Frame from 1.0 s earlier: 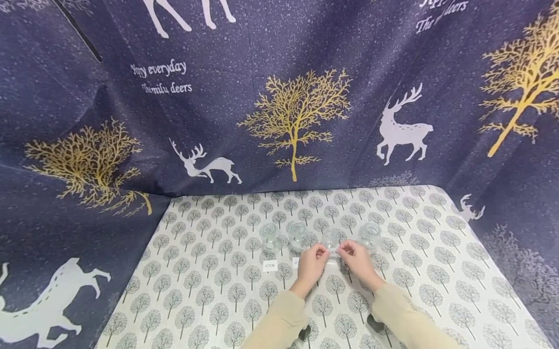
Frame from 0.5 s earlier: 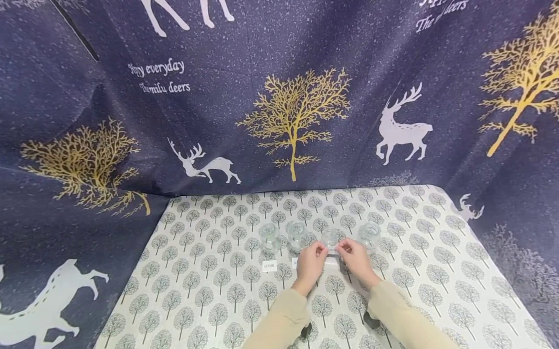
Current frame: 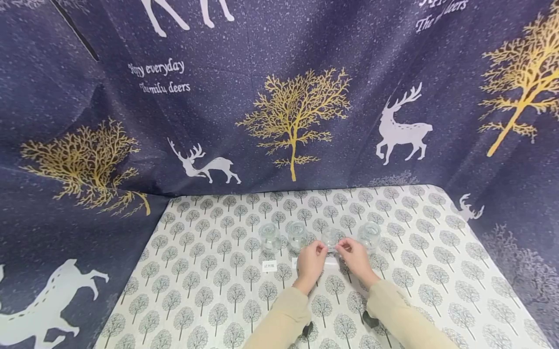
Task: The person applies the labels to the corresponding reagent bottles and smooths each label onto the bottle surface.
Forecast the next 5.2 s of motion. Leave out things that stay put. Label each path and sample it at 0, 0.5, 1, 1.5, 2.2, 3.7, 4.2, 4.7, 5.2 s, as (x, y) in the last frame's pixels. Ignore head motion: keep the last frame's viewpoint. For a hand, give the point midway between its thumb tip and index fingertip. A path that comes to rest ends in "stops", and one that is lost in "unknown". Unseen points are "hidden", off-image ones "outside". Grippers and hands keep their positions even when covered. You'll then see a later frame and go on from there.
left hand: (326, 249) (326, 249) (326, 239) (329, 239) (326, 239) (326, 241) (329, 240) (323, 248) (302, 257)
right hand: (336, 248) (336, 241) (332, 238) (333, 239) (334, 241) (336, 242) (336, 242) (337, 247) (311, 257)

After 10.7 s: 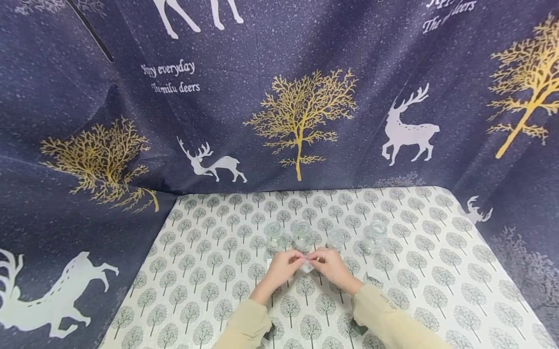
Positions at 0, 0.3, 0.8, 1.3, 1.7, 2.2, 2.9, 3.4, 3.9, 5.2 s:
small white label: (307, 266) (307, 268) (308, 270) (309, 271) (306, 261) (314, 260) (315, 266) (313, 267) (311, 264) (304, 248)
white label backing paper: hidden hidden hidden hidden hidden (304, 259) hidden hidden hidden (317, 275)
left hand: (305, 261) (305, 264) (305, 266) (305, 267) (300, 262) (297, 259) (296, 261) (310, 263) (307, 264) (298, 251)
right hand: (307, 263) (306, 265) (306, 266) (307, 267) (310, 264) (317, 260) (316, 262) (312, 263) (308, 262) (307, 247)

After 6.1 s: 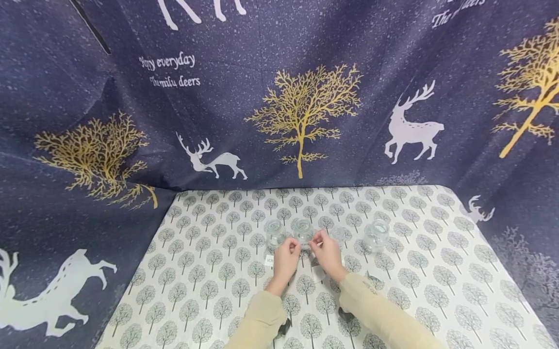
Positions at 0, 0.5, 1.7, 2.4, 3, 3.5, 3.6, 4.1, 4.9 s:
left hand: (299, 247) (300, 244) (299, 234) stops

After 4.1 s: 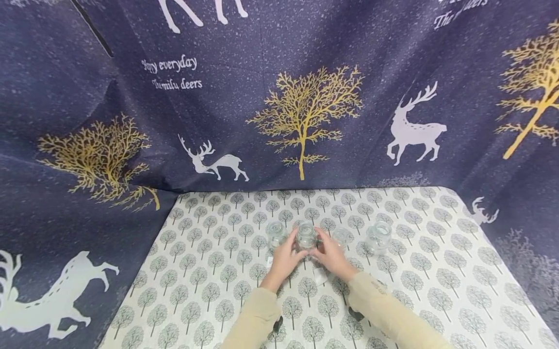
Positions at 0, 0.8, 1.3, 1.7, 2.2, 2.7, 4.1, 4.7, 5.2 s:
left hand: (302, 240) (299, 237) (302, 239) (301, 240) (286, 252) (268, 258) (270, 266) (268, 260) (269, 255)
right hand: (312, 240) (313, 237) (310, 239) (311, 239) (305, 255) (280, 263) (278, 267) (278, 264) (278, 262)

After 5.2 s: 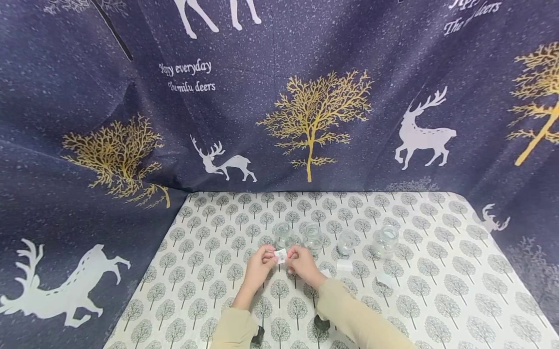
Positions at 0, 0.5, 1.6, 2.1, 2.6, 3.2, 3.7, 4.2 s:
small white label: (280, 256) (280, 257) (283, 260) (284, 261) (286, 259) (287, 259) (286, 268) (288, 268)
left hand: (275, 255) (276, 256) (278, 260) (280, 261) (283, 259) (282, 254) (287, 258) (286, 260)

